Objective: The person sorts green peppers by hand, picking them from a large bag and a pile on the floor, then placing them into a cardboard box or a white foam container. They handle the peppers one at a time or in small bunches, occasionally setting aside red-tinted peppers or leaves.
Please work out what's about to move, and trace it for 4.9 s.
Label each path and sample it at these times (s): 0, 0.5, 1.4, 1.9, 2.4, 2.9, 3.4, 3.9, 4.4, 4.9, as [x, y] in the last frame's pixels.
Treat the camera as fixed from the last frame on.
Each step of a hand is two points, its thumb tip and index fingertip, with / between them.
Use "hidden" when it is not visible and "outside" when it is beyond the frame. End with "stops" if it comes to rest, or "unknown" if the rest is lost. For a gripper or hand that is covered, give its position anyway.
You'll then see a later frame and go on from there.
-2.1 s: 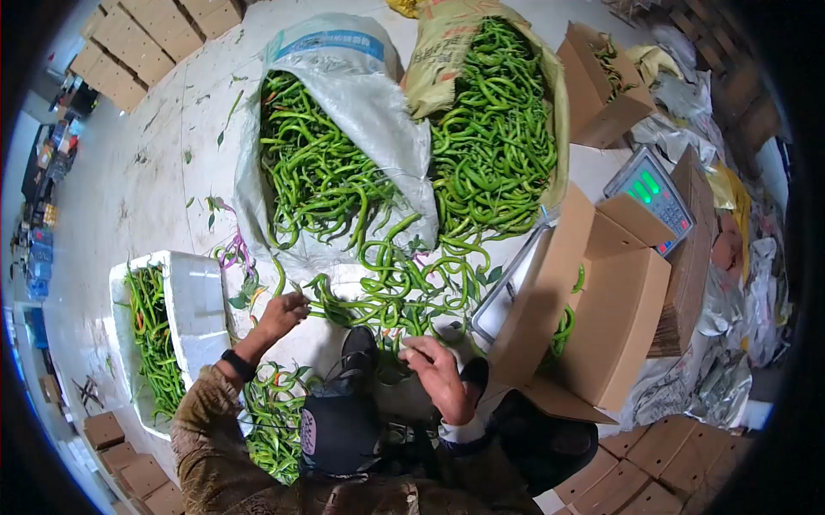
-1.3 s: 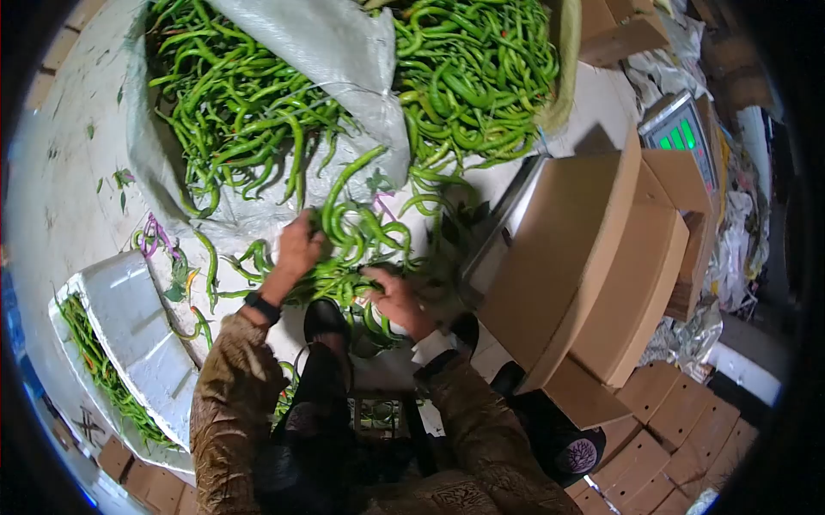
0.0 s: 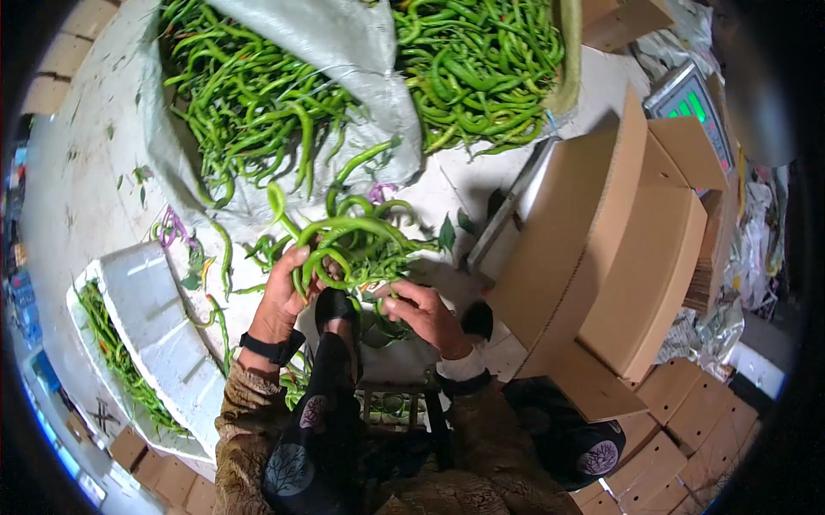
bunch of curly green peppers: [338, 242] [294, 263] [310, 244] [286, 346] hidden hidden hidden hidden hidden hidden
left hand: [305, 250]/[323, 237] [307, 271]/[312, 261] [297, 252]/[308, 244] [274, 358]/[274, 344] [305, 337]/[300, 323] [315, 340]/[309, 326] [325, 313]/[328, 301] [312, 353]/[311, 338] [372, 334]/[373, 329] [367, 335]/[370, 329]
right hand: [393, 293]/[384, 290] [348, 286]/[359, 255] [391, 275]/[394, 258] [417, 275]/[418, 268] [402, 287]/[400, 279] [343, 288]/[361, 276] [333, 336]/[330, 307] [377, 331]/[398, 313] [386, 318]/[401, 304] [409, 312]/[406, 308]

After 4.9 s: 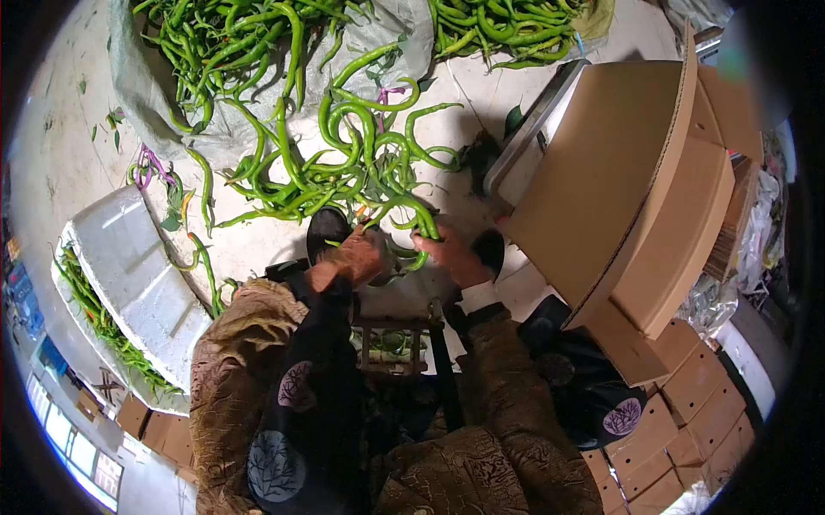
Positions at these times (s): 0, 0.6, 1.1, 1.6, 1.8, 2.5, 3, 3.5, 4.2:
hooked green pepper: [415, 207] [445, 208] [447, 204] [632, 368] [619, 456] [569, 490] hidden hidden hidden
short thick green pepper: hidden hidden [344, 238] [532, 491] outside outside hidden hidden hidden
short pointed green pepper: hidden hidden [297, 274] outside outside outside hidden hidden hidden
left hand: [366, 265]/[369, 258] [370, 251]/[379, 236] [328, 279]/[334, 259] unknown
right hand: [415, 239]/[411, 234] [443, 244]/[440, 235] [425, 273]/[407, 255] [540, 505]/[495, 486] outside outside [716, 376]/[728, 344] [434, 234]/[435, 224] [431, 159]/[435, 144]

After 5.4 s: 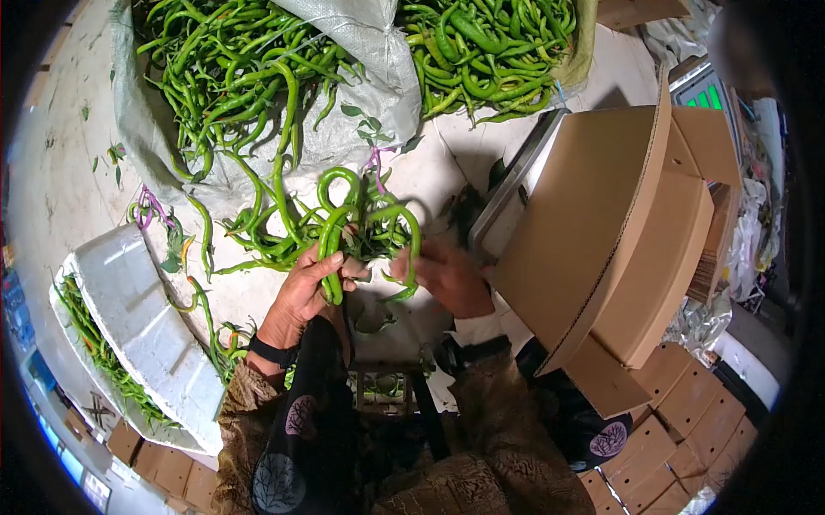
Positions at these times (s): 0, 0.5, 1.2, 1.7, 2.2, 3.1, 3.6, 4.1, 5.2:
bunch of thick green peppers: [333, 255] [416, 285] [407, 286] [493, 264] [463, 263] [419, 267] [431, 269] [419, 268] [453, 422]
long pale green pepper: hidden hidden hidden hidden hidden [305, 256] [310, 244] [365, 254] [235, 439]
bent green pepper: hidden hidden hidden hidden hidden hidden [287, 283] [371, 301] [210, 448]
left hand: [340, 257]/[349, 232] [372, 295]/[380, 266] [379, 257]/[379, 246] [364, 217]/[364, 205] [357, 229]/[357, 218] [281, 256]/[285, 235] [270, 279]/[282, 269] [358, 324]/[368, 294] [204, 444]/[196, 399]
right hand: [415, 263]/[397, 264] [411, 280]/[403, 280] [408, 300]/[401, 288] [457, 279]/[458, 273] [438, 276]/[440, 268] [411, 284]/[410, 277] [412, 282]/[413, 272] [400, 291]/[398, 271] [440, 480]/[417, 442]

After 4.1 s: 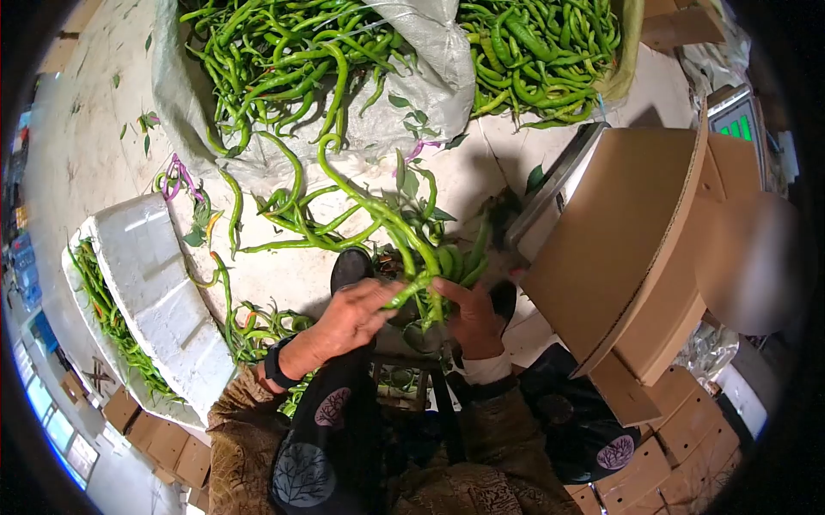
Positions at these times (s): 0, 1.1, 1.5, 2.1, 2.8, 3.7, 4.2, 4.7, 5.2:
bunch of thick green peppers: [456, 264] [506, 415] outside outside [516, 503] [451, 489] outside [692, 495] hidden
long pale green pepper: [406, 245] [280, 428] [187, 391] hidden hidden hidden hidden hidden hidden
bent green pepper: [407, 292] [244, 437] [161, 378] outside outside hidden hidden hidden hidden
left hand: [391, 314]/[406, 285] [247, 435]/[244, 383] [173, 380]/[167, 369] unknown
right hand: [438, 285]/[437, 265] [484, 474]/[473, 433] outside outside outside outside/[562, 507] [518, 466]/[518, 458] [553, 493]/[544, 485] [427, 331]/[415, 325]

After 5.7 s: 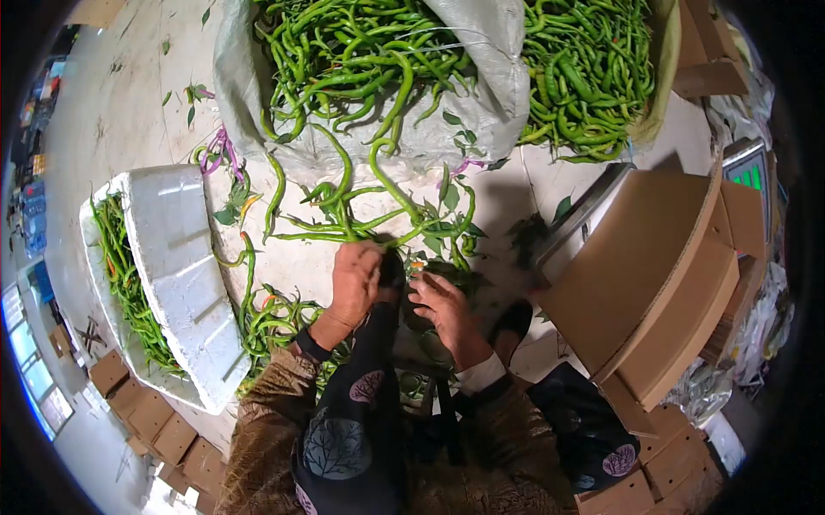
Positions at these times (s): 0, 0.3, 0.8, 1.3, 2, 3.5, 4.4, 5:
thin curved green pepper: [407, 236] [398, 241] [321, 333] hidden hidden hidden hidden hidden
long thick green pepper: [320, 237] [320, 237] [320, 237] [358, 253] [376, 277] [374, 278] [343, 354] [344, 466]
long slender green pepper: [322, 227] [322, 227] [322, 227] [347, 238] [366, 266] [360, 255] [210, 449] hidden
left hand: [377, 266]/[378, 253] [358, 234]/[347, 237] [302, 314]/[296, 302] [320, 267]/[321, 239] [342, 314]/[354, 288] [356, 317]/[352, 302] [292, 377]/[284, 371] [278, 478]/[270, 492]
right hand: [422, 282]/[416, 275] [419, 283]/[412, 280] [411, 285]/[402, 282] [403, 288]/[396, 283] [381, 287]/[372, 276] [358, 302]/[361, 291] [371, 377]/[360, 344] [392, 502]/[374, 477]

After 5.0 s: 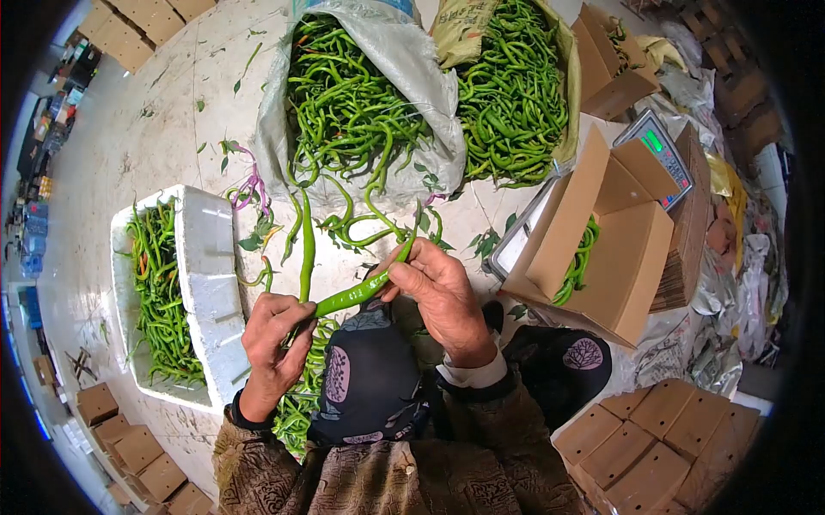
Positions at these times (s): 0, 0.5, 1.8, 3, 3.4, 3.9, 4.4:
long thick green pepper: [361, 292] [351, 318] [424, 279] [417, 265] [437, 247] [421, 230] [429, 243]
long slender green pepper: [307, 251] [320, 283] [254, 307] [391, 262] [406, 259] [397, 231] [398, 262]
tangled green peppers: [346, 225] [346, 225] [346, 225] [346, 225] [336, 205] [362, 241] [371, 247]
left hand: [310, 320]/[308, 305] [307, 343]/[299, 329] [252, 367]/[257, 336] [392, 280]/[396, 280] [355, 216]/[347, 200] [403, 272]/[408, 251] [324, 230]/[315, 228]
right hand: [393, 267]/[382, 260] [385, 288]/[376, 292] [447, 286]/[430, 276] [408, 272]/[404, 279] [426, 256]/[426, 255] [413, 250]/[415, 244] [413, 259]/[414, 252]

